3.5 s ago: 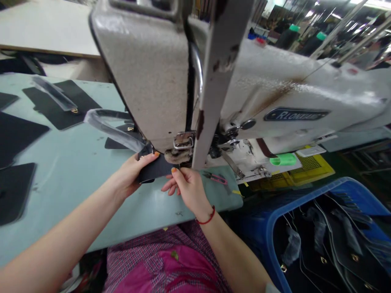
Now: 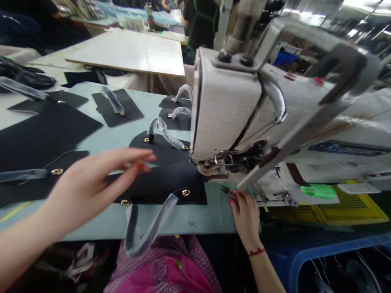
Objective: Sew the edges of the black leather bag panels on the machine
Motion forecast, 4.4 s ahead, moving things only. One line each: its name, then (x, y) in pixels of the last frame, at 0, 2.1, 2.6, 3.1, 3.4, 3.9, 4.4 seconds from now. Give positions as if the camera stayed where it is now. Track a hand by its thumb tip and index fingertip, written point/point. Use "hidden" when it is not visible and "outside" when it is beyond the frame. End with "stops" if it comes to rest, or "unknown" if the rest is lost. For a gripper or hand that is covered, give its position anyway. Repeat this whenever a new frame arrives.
black leather bag panel with wrapped handles: (160, 177) (151, 187) (140, 190) (142, 186) (144, 181) (146, 188) (146, 189)
left hand: (147, 177)/(157, 160) (164, 220)/(160, 202) unknown
right hand: (234, 198)/(233, 192) (199, 186)/(196, 197) (199, 188)/(204, 204) (200, 180)/(207, 194) (199, 187)/(201, 201) (199, 198)/(196, 209) (198, 198)/(196, 211)

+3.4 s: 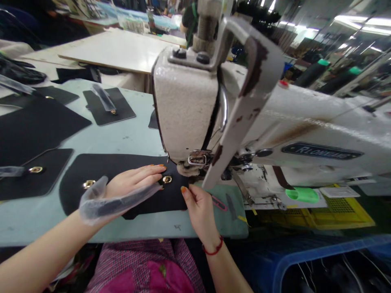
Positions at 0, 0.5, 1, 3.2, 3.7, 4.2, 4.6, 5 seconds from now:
black leather bag panel with wrapped handles: (125, 181) (126, 187) (125, 188) (133, 182) (150, 171) (139, 176) stops
left hand: (155, 185)/(165, 179) (158, 181)/(159, 172) (156, 181)/(160, 171) unknown
right hand: (184, 188)/(185, 202) (181, 199)/(179, 210) (180, 199)/(179, 212) (183, 178)/(179, 190) (183, 173)/(178, 189) (184, 177)/(179, 188) (184, 177)/(181, 188) (187, 197)/(181, 204)

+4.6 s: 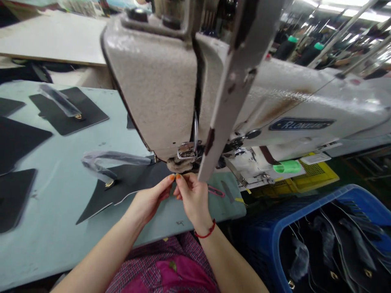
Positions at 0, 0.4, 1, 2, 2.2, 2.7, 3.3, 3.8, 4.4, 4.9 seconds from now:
black leather bag panel with wrapped handles: (129, 181) (127, 183) (124, 179) (129, 208) (136, 210) (137, 215) (147, 230) (175, 224) (176, 233) (174, 238)
left hand: (172, 177)/(172, 184) (175, 175)/(167, 190) (174, 170)/(167, 182) (172, 168)/(176, 176) (172, 168)/(178, 175) unknown
right hand: (177, 174)/(177, 186) (184, 193)/(180, 201) (184, 207)/(179, 210) (185, 205)/(180, 208) (187, 202)/(182, 201) (170, 176)/(159, 177) (169, 177)/(174, 194) (175, 176)/(179, 190) (180, 216)/(178, 207) (183, 212)/(183, 223)

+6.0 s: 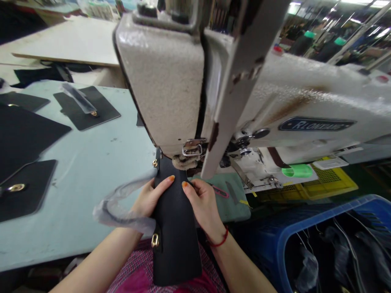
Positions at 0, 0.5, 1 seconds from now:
black leather bag panel with wrapped handles: (175, 216) (172, 198) (166, 190)
right hand: (184, 183)/(188, 196) (183, 172)/(185, 185) (184, 170)/(187, 185)

